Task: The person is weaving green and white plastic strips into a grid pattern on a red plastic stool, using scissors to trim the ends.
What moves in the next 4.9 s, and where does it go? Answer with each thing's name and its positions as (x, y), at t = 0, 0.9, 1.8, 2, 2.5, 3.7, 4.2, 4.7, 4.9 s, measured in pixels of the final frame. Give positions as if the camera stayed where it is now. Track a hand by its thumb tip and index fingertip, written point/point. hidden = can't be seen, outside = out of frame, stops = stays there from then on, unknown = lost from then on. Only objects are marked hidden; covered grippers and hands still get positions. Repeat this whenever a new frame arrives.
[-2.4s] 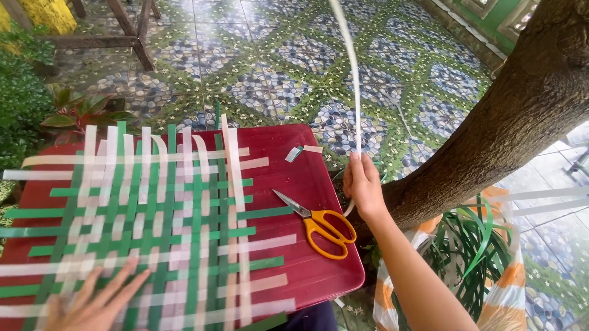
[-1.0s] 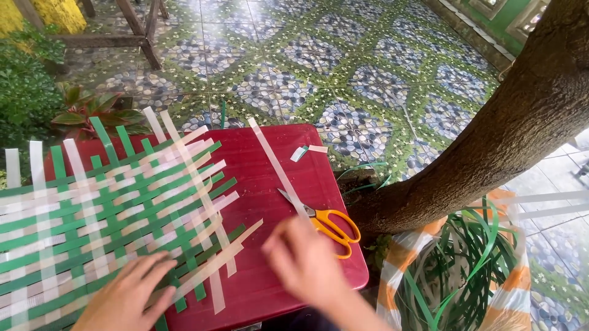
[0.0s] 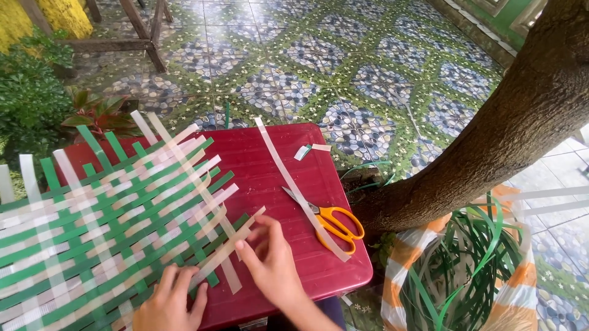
left hand: (204, 286)/(196, 275) (205, 285)/(204, 279) (198, 288)/(193, 296) (197, 287)/(192, 294) (201, 292)/(189, 300) (206, 303)/(194, 295) (206, 295)/(205, 261) (203, 291)/(205, 263) (203, 290)/(206, 264)
right hand: (239, 243)/(253, 220) (238, 253)/(237, 253) (260, 296)/(257, 302) (257, 289)/(252, 281) (253, 252)/(250, 247) (257, 250)/(258, 241) (255, 254)/(254, 259) (241, 286)/(238, 283) (227, 303)/(231, 297)

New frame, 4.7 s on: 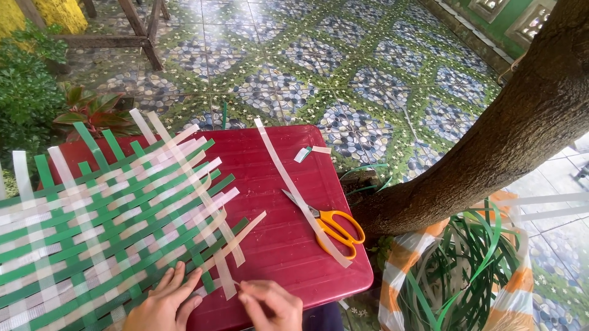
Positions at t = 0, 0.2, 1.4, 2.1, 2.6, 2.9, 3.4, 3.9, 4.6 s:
left hand: (199, 296)/(202, 267) (200, 295)/(203, 268) (199, 295)/(201, 267) (200, 297)/(202, 269) (199, 298)/(201, 269) (200, 297)/(202, 270) (190, 311)/(194, 268) (180, 302)/(192, 268) outside/(164, 263)
right hand: (240, 294)/(237, 290) (226, 311)/(230, 305) (256, 277)/(254, 289) (260, 255)/(273, 271) (263, 264)/(269, 282) (262, 242)/(263, 254) (251, 254)/(257, 263) (256, 237)/(256, 246) (256, 242)/(257, 252)

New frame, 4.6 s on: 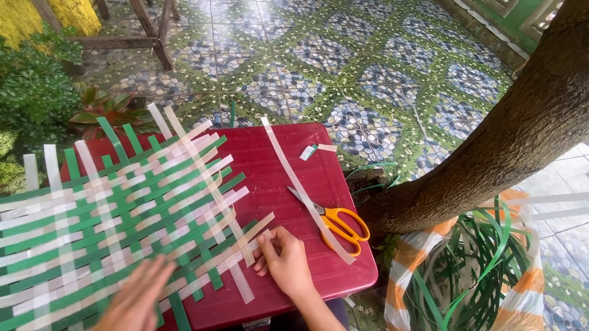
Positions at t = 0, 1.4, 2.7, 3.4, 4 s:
green and white woven strip mat: (121, 228) (128, 220) (122, 218) stops
left hand: (165, 325)/(171, 258) (146, 326)/(137, 286) (170, 299)/(149, 276) stops
right hand: (260, 237)/(261, 247) (291, 227)/(277, 224) (293, 229)/(270, 230) (291, 229)/(269, 231) (295, 230)/(285, 231)

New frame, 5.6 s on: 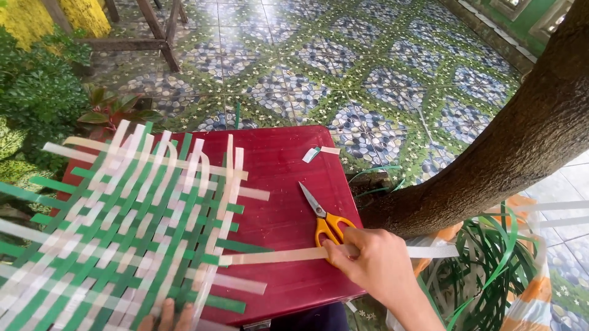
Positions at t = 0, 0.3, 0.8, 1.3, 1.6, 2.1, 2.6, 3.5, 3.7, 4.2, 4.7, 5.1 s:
long white plastic strip: (333, 252) (326, 245) (318, 242) (441, 204) (350, 279) (278, 263) (314, 309) (313, 242) (306, 245) (301, 249) (309, 250) (301, 250)
right hand: (326, 242)/(362, 261) (319, 236)/(348, 255) (313, 233)/(341, 252) (412, 190)/(388, 228) (379, 255)/(344, 287) (414, 245)/(377, 250) (262, 305)/(266, 273) (228, 242)/(243, 248) (232, 242)/(247, 244) (229, 241)/(246, 248) (230, 242)/(251, 247) (225, 242)/(244, 249)

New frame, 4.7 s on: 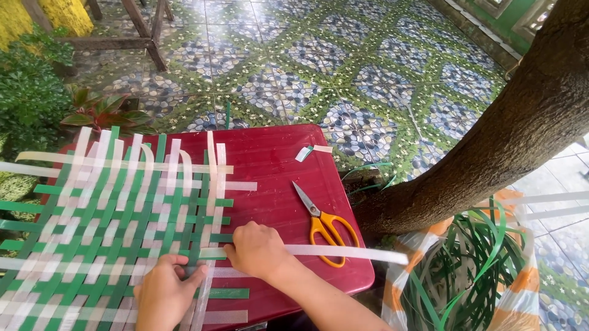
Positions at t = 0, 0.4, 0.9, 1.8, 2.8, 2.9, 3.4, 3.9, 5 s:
long white plastic strip: (304, 250) (296, 250) (299, 268) (296, 286) (296, 290) (298, 292) (290, 278) (290, 279) (292, 259)
left hand: (206, 266)/(187, 265) (206, 266)/(187, 265) (207, 267)/(186, 266) (205, 267)/(184, 263) (195, 262)/(192, 276) (195, 262)/(192, 274) (196, 262)/(182, 263) (193, 271)/(176, 273) (191, 274)/(175, 276)
right hand: (223, 245)/(245, 249) (219, 245)/(238, 252) (213, 247)/(228, 258) (206, 254)/(220, 261) (210, 252)/(223, 267) (210, 252)/(223, 267) (201, 253)/(214, 257) (219, 267)/(223, 259) (210, 264)/(216, 254)

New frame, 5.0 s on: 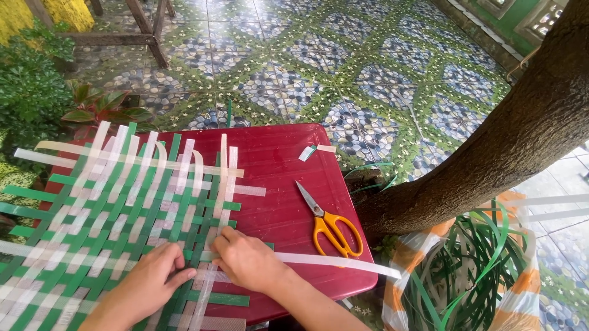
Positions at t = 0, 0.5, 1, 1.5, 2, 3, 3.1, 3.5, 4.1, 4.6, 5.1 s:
long white plastic strip: (296, 258) (294, 265) (295, 273) (289, 257) (293, 257) (288, 258) (289, 259) (286, 259) (287, 259) (283, 261) (281, 262)
left hand: (195, 273)/(178, 275) (194, 272)/(176, 276) (194, 271)/(176, 276) (195, 271)/(177, 276) (195, 271)/(177, 278) (199, 308)/(151, 263) (199, 308)/(151, 263) (200, 308)/(151, 264) (181, 278)/(162, 262) (189, 260)/(168, 259) (183, 259)/(170, 261)
right hand: (214, 264)/(219, 254) (205, 264)/(210, 255) (204, 260)/(209, 253) (205, 259)/(210, 250) (233, 263)/(234, 255) (276, 263)/(280, 260) (276, 264)/(280, 259) (271, 264)/(274, 258) (248, 253)/(253, 243) (227, 262)/(229, 251) (224, 266)/(228, 250)

